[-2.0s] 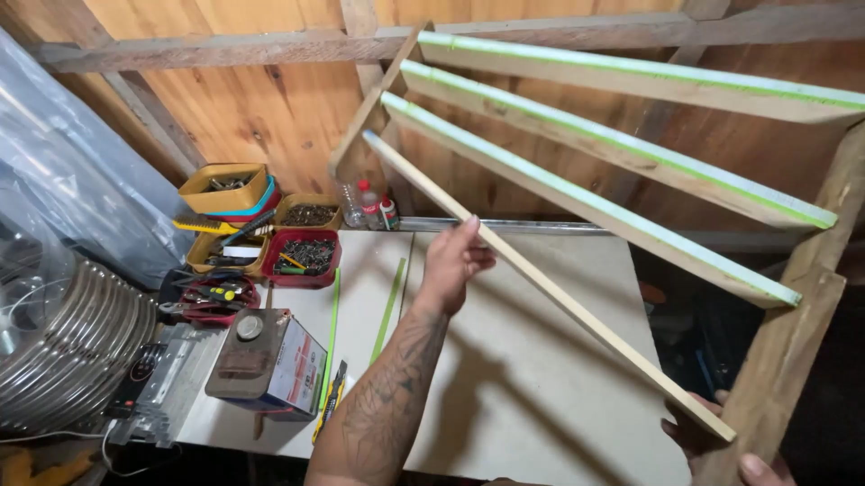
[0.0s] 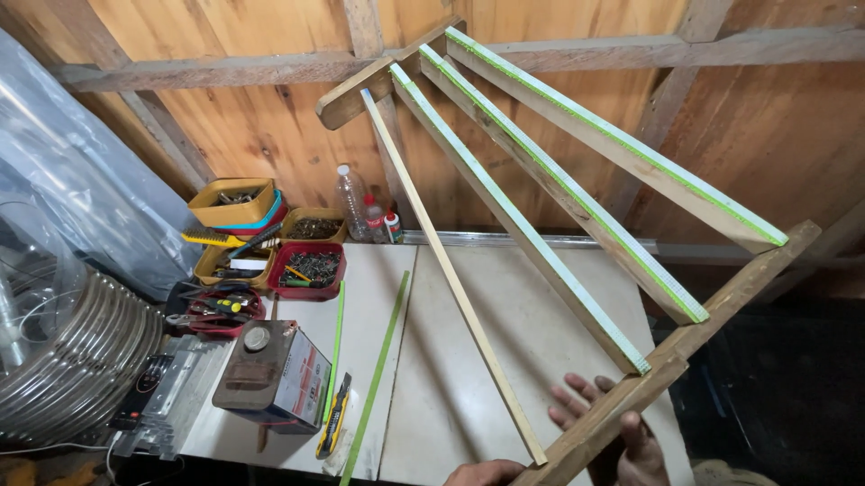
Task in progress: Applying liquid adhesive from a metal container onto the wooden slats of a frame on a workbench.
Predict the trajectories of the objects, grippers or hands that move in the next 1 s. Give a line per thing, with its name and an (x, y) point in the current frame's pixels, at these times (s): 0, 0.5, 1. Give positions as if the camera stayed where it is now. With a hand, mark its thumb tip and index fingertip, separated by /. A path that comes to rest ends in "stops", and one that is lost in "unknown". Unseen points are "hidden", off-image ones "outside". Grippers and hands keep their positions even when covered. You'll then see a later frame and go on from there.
wooden slatted frame: (554, 236) (601, 242) (574, 250)
right hand: (634, 415)/(600, 381) (662, 424)/(653, 409) (602, 445)/(553, 415)

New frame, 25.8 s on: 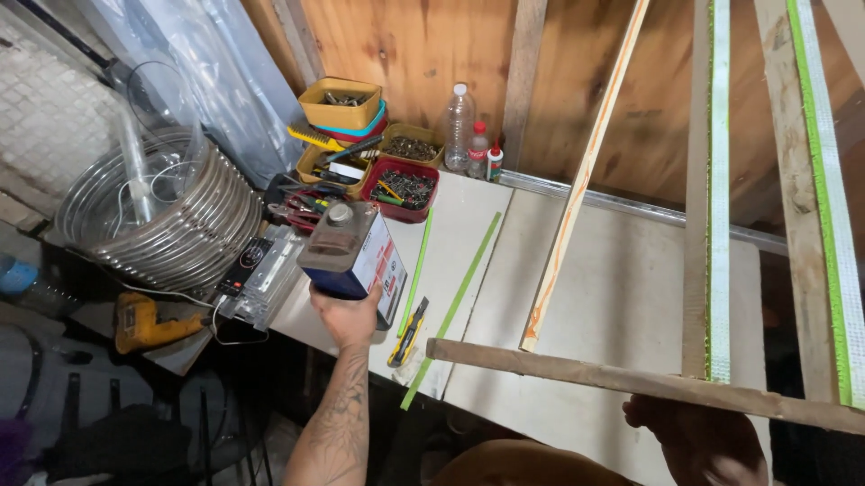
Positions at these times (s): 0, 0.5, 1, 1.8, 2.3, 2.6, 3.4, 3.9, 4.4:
wooden slatted frame: hidden (715, 220) (760, 231) (863, 257) outside outside (737, 366) (741, 362) (730, 330)
left hand: (380, 287)/(313, 284) (394, 279)/(327, 279) (413, 305)/(400, 297) (576, 125)/(571, 117) outside (565, 70)/(566, 64) (499, 258)/(496, 264) (514, 283)/(507, 271) (664, 479)/(702, 436)

